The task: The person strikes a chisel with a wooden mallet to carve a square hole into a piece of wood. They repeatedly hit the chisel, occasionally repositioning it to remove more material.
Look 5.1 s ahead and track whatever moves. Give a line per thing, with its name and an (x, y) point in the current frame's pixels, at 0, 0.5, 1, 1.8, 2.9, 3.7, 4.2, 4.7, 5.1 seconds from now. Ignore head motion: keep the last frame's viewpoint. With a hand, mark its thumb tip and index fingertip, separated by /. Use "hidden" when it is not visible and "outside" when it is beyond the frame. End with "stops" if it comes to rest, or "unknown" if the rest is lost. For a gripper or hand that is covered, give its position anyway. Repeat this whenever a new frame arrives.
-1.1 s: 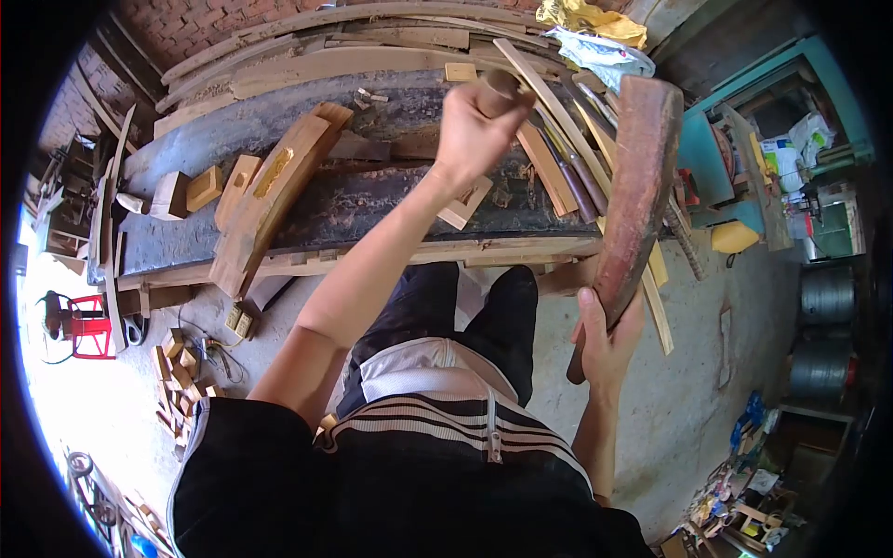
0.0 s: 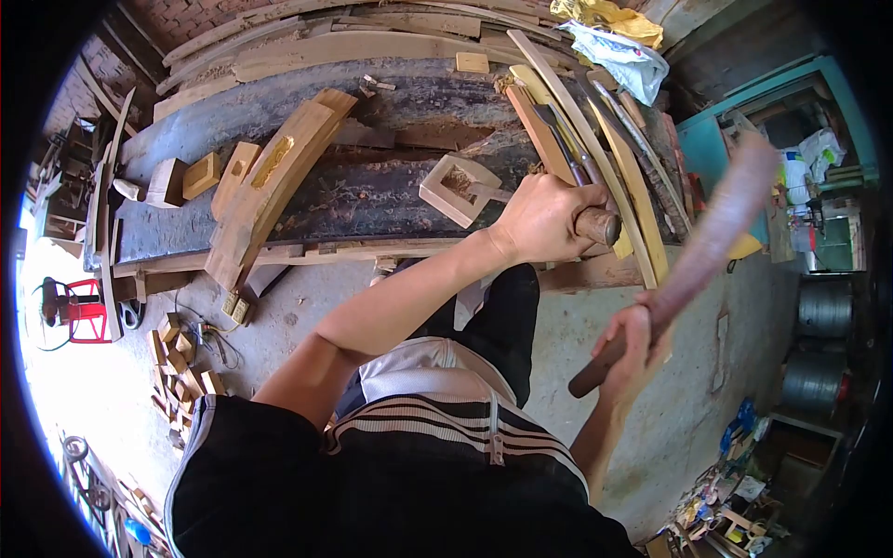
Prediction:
wooden mallet: (691, 272) (688, 253) (620, 239) (655, 272) (654, 263) (644, 267) (703, 293) (731, 345) (662, 271)
chisel with wooden handle: (565, 216) (564, 225) (555, 224) (564, 205) (558, 216) (545, 161) (561, 229) stops
left hand: (592, 224)/(595, 208) (579, 241)/(591, 217) (581, 247)/(587, 225) (594, 209)/(579, 204) (577, 224)/(578, 212) (586, 166)/(565, 167) (586, 241)/(582, 227) (587, 241)/(584, 226) (583, 233)/(582, 225)
right hand: (648, 306)/(643, 295) (606, 324)/(623, 295) (585, 316)/(601, 301) (609, 320)/(609, 309) (580, 330)/(590, 315) (601, 322)/(602, 310) (640, 334)/(637, 319) (620, 339)/(632, 322) (591, 343)/(609, 318)

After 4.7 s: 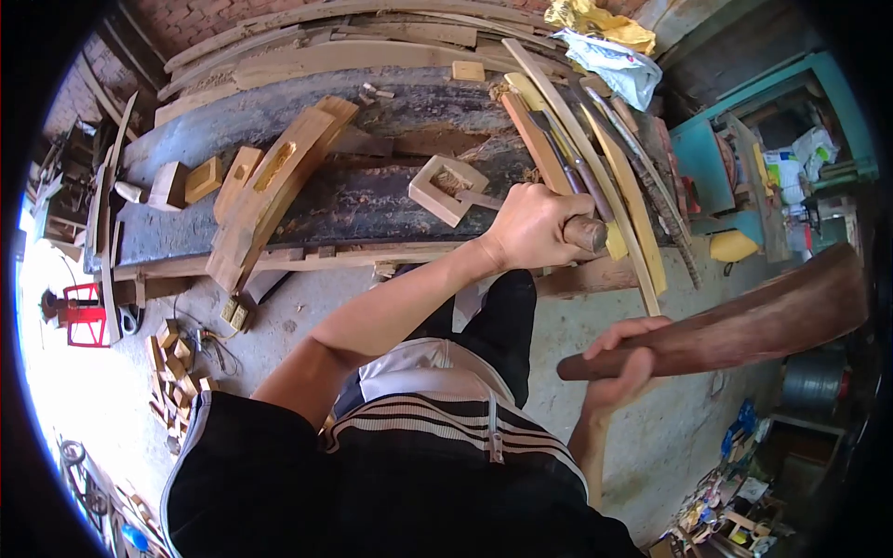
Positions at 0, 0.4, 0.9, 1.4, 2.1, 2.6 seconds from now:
wooden mallet: (726, 332) (654, 263) (638, 267) (677, 273) (725, 271) (683, 242)
chisel with wooden handle: (558, 225) (559, 221) (518, 116) (564, 212) (565, 202) (563, 199)
left hand: (580, 237)/(577, 223) (577, 229)/(575, 222) (562, 120)/(548, 120) (584, 219)/(588, 200) (592, 215)/(586, 194) (589, 209)/(587, 190)
right hand: (615, 330)/(627, 314) (587, 336)/(604, 311) (591, 319)/(598, 307) (620, 315)/(617, 305) (654, 306)/(652, 287) (630, 297)/(628, 281)

